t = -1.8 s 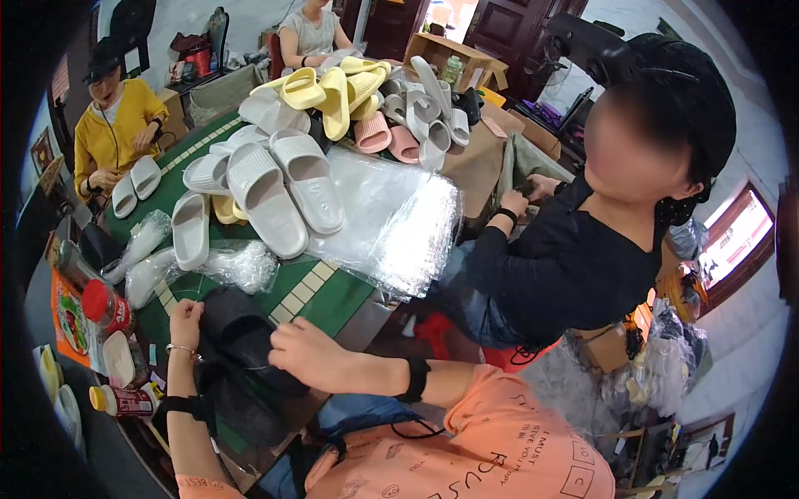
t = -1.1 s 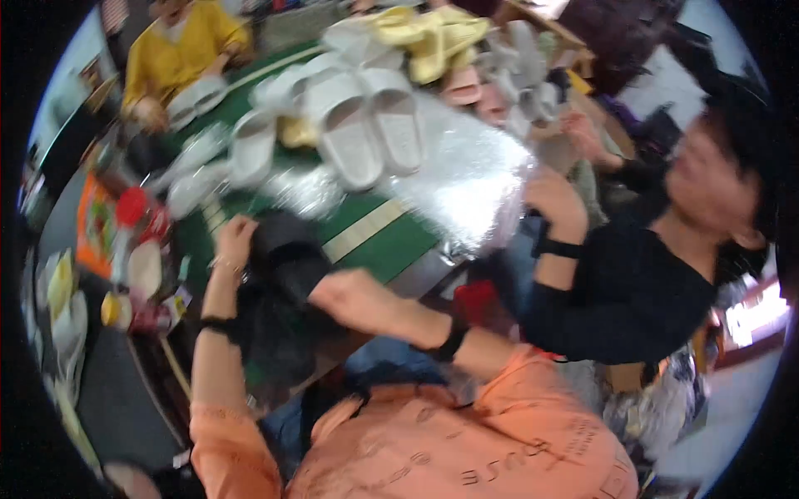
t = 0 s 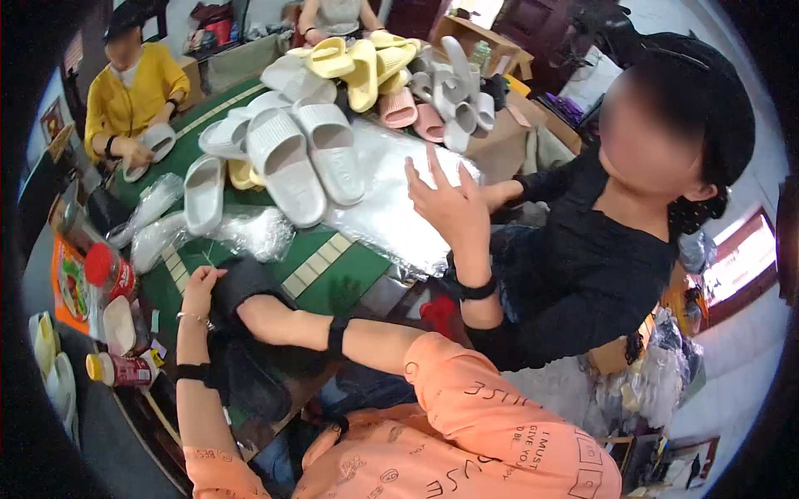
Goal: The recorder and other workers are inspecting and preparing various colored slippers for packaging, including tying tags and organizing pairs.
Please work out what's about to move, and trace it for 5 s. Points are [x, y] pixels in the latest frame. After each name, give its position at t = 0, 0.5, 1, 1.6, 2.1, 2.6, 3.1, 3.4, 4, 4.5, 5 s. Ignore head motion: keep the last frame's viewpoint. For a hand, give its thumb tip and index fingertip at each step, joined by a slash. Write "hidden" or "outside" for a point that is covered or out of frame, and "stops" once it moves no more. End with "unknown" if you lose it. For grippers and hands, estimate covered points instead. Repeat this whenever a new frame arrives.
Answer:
thin clear plastic tag fastener: [217, 268] [207, 257] [199, 258] [201, 267] [201, 266] [203, 267] [202, 268] [203, 263] [199, 270] stops
left hand: [214, 271]/[219, 275] [205, 261]/[212, 262] [198, 266]/[202, 262] [193, 268]/[196, 264] [194, 268]/[198, 263] [194, 270]/[198, 265] [195, 271]/[198, 266] [198, 269]/[200, 264] [193, 273]/[201, 274] [186, 275]/[192, 272] [186, 272]/[193, 269]
right hand: [251, 322]/[245, 315] [215, 264]/[212, 257] [206, 260]/[204, 259] [207, 268]/[210, 267] [209, 266]/[211, 266] [210, 267]/[212, 267] [209, 269]/[210, 268] [209, 266]/[211, 265] [202, 268]/[206, 270] stops

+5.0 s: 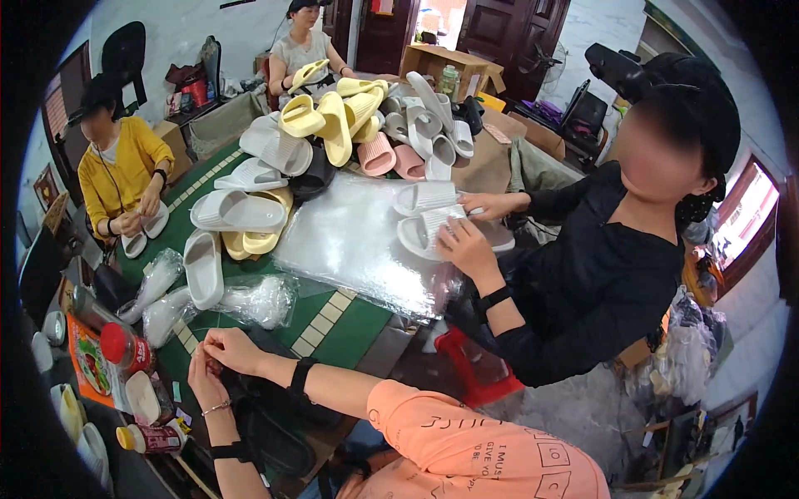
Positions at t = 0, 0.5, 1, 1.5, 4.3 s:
black slipper: [272, 434] [272, 434] [272, 434] [232, 360] [292, 327]
black slipper: [297, 399] [297, 399] [269, 368] [258, 316] [320, 278]
thin clear plastic tag fastener: [202, 346] [205, 348] [218, 346] hidden hidden
left hand: [196, 348]/[203, 344] [198, 351]/[203, 349] [206, 344]/[208, 342] [169, 396]/[164, 385] outside/[173, 482]
right hand: [207, 346]/[212, 349] [207, 351]/[213, 353] [281, 408]/[269, 388] [263, 349]/[259, 329] [248, 424]/[208, 357]

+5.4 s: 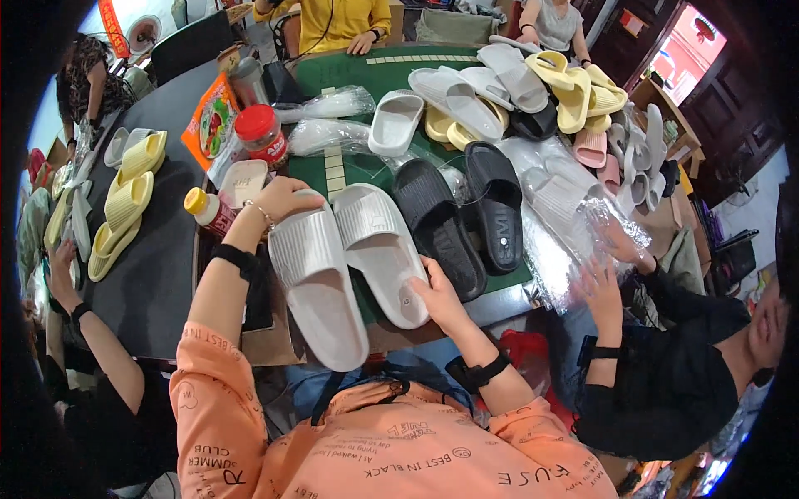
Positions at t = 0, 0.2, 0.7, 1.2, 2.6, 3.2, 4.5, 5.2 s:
black slipper: [439, 227] [439, 227] [439, 227] [439, 227] [439, 227] [439, 227] [513, 121] [487, 136]
black slipper: [494, 205] [494, 205] [494, 205] [494, 205] [494, 205] [494, 205] [552, 102] [534, 128]
left hand: [322, 203]/[312, 200] [322, 203]/[312, 196] [350, 215]/[347, 191] [358, 240]/[362, 206] [361, 240]/[362, 205] [358, 239]/[361, 203] [356, 242]/[360, 207] [345, 236]/[363, 208]
right hand: [413, 280]/[413, 260] [414, 278]/[417, 258] [409, 269]/[416, 243] [406, 277]/[409, 251] [406, 277]/[411, 251] [414, 274]/[419, 249] [540, 119]/[550, 108] [464, 205]/[471, 205]

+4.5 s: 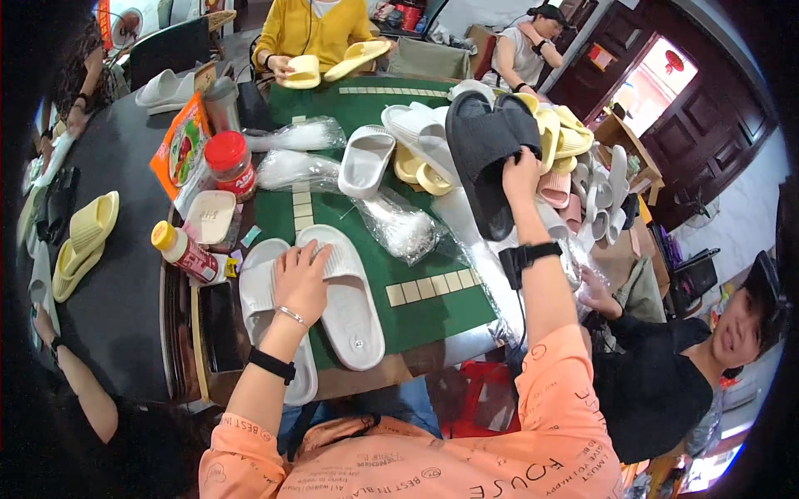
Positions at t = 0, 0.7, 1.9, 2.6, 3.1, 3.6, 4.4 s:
black slipper: [478, 162] [452, 180] stops
black slipper: [518, 143] [498, 176] stops
light gray slipper: [268, 312] [268, 312] [268, 312] [268, 312] [274, 308] [283, 325] [279, 323]
thin clear plastic tag fastener: hidden [424, 243] [508, 307] hidden [468, 224] [361, 298] [289, 345]
left hand: [321, 284]/[325, 249] [310, 278]/[328, 250] [454, 297]/[472, 287] [255, 339]/[251, 336] [300, 333]/[284, 300] [282, 321]/[281, 305] [259, 244]/[257, 246]
right hand: [505, 161]/[516, 150] [426, 245]/[432, 245] [555, 341]/[549, 326] unknown

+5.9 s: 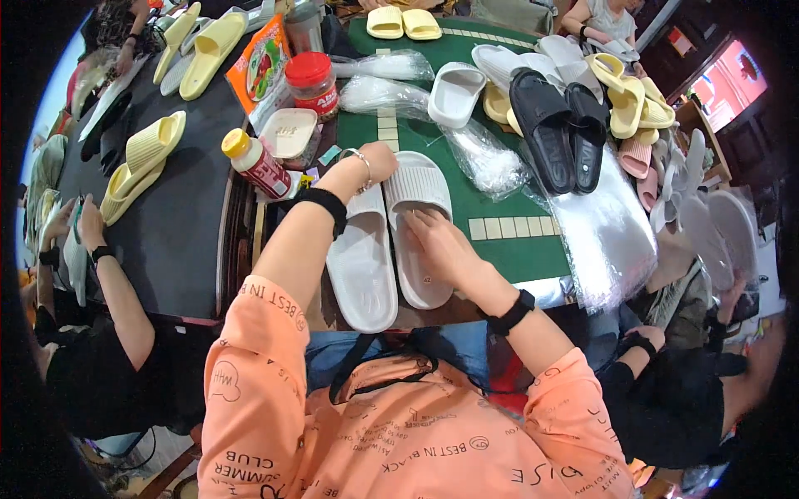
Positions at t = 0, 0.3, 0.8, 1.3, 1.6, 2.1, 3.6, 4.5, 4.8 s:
thin clear plastic tag fastener: [401, 168] [406, 168] [393, 146] [381, 149] [383, 148] [379, 146] [381, 151] stops
left hand: [399, 164]/[390, 170] [412, 160]/[402, 161] [387, 139]/[394, 146] [363, 130]/[375, 135] [379, 147]/[385, 152] [364, 144]/[370, 148] [375, 146]/[377, 149] [377, 153]/[378, 158] [375, 155]/[376, 157]
right hand: [418, 238]/[413, 225] [404, 225]/[407, 214] [395, 153]/[394, 150] [386, 156]/[386, 159] [393, 149]/[392, 151] [385, 149]/[389, 146] [386, 155]/[388, 158] stops

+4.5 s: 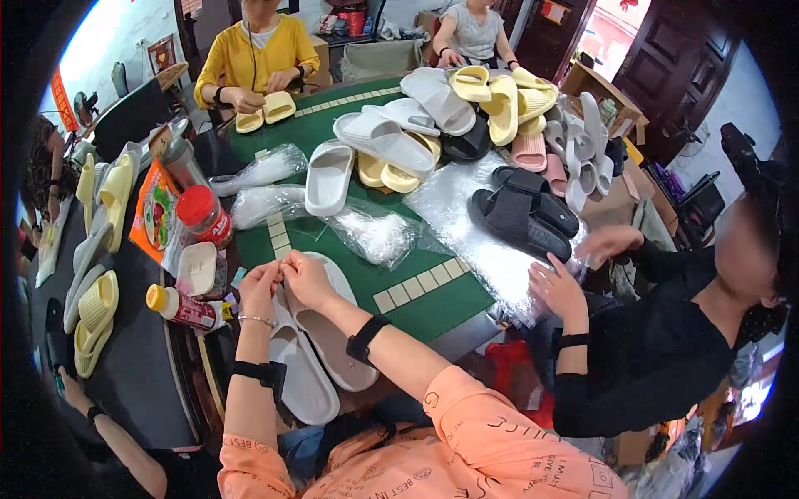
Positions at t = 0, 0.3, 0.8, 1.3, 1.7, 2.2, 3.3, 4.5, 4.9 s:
light gray slipper: [300, 362] [300, 362] [300, 362] [300, 362] [300, 362] [300, 362] [458, 226] [479, 259] [479, 259]
light gray slipper: [337, 331] [337, 331] [337, 331] [337, 331] [337, 331] [322, 312] [477, 200] [513, 239] [513, 239]
yellow slipper: [97, 303] [97, 303] [97, 303] [97, 303] [97, 303] [97, 303] [99, 308] [338, 318] [268, 333]
yellow slipper: [89, 347] [89, 347] [89, 347] [89, 347] [89, 347] [89, 347] [84, 358] [439, 237] [442, 228]
left hand: [273, 263]/[277, 267] [272, 266]/[275, 267] [273, 265]/[276, 268] [273, 265]/[276, 266] [270, 265]/[275, 266] [277, 261]/[282, 261] [108, 298]/[111, 301] [277, 356]/[280, 340] [209, 287]/[213, 276]
right hand: [283, 265]/[287, 268] [282, 266]/[286, 268] [281, 265]/[285, 269] [282, 265]/[285, 268] [281, 266]/[284, 269] [313, 351]/[303, 338] [479, 216]/[485, 199] [431, 280]/[406, 262] [441, 288]/[436, 259]

